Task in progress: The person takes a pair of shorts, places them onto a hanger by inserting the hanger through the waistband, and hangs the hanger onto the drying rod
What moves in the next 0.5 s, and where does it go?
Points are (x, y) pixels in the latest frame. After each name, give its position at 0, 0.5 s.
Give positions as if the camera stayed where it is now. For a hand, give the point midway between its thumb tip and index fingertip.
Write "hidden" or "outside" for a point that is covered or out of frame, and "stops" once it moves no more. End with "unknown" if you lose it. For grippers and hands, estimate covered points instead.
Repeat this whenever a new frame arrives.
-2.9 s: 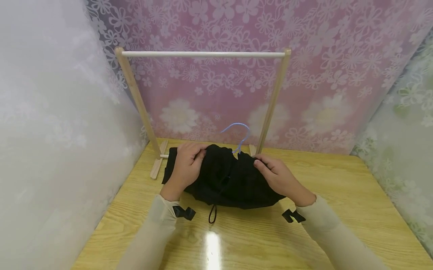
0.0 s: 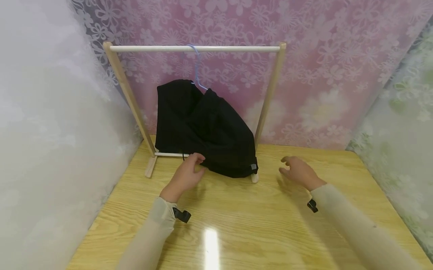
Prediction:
left hand: (210, 163) (204, 181)
right hand: (285, 163) (298, 177)

